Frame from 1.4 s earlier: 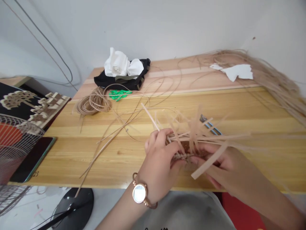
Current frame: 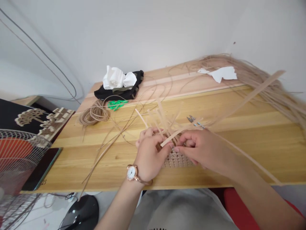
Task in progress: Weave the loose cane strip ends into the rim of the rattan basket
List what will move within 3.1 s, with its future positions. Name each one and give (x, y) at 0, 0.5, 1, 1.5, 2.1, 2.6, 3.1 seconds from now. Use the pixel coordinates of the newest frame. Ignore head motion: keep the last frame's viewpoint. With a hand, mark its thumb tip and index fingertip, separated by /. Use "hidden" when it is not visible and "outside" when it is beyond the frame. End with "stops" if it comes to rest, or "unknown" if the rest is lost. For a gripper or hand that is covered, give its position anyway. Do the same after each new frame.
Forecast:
left hand: (171, 144)/(172, 148) (171, 155)/(173, 150) (169, 156)/(168, 152) (171, 157)/(170, 153) (176, 158)/(171, 154) stops
right hand: (177, 147)/(181, 152) (178, 148)/(182, 157) (177, 149)/(181, 155) (176, 149)/(177, 154) (177, 150)/(179, 153) (177, 149)/(178, 153) (175, 151)/(174, 153)

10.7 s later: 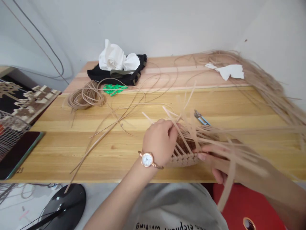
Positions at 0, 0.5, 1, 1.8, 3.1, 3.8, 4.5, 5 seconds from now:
woven rattan basket: (185, 149) (182, 142) (182, 143) (182, 146) (183, 146) (185, 148) stops
left hand: (174, 127)/(174, 136) (174, 114)/(171, 125) (170, 115)/(168, 125) (173, 130)/(174, 120) (179, 145)/(178, 132) (181, 146)/(180, 134) (190, 150)/(183, 132) (186, 149)/(180, 133)

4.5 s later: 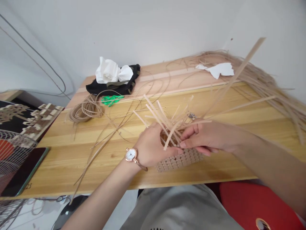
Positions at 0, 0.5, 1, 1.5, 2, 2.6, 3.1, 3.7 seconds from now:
left hand: (182, 152)/(176, 135) (179, 151)/(173, 136) (177, 151)/(175, 137) (175, 149)/(175, 136) (176, 155)/(173, 136) (177, 154)/(172, 136) (165, 123)/(167, 132) (166, 121)/(165, 131)
right hand: (180, 146)/(183, 154) (180, 147)/(185, 153) (180, 147)/(182, 153) (180, 146)/(183, 152) (180, 145)/(182, 152) (179, 145)/(179, 150) (172, 138)/(178, 142) (170, 138)/(175, 142)

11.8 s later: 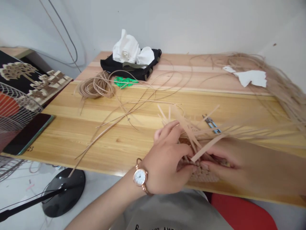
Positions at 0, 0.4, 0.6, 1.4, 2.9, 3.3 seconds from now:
left hand: (193, 167)/(192, 163) (189, 164)/(196, 162) (188, 163)/(200, 163) (188, 159)/(195, 158) (187, 156)/(195, 160) (188, 156)/(195, 159)
right hand: (204, 160)/(202, 169) (198, 161)/(201, 165) (198, 161)/(193, 163) (208, 154)/(199, 150) (203, 154)/(207, 163) (202, 153)/(206, 162)

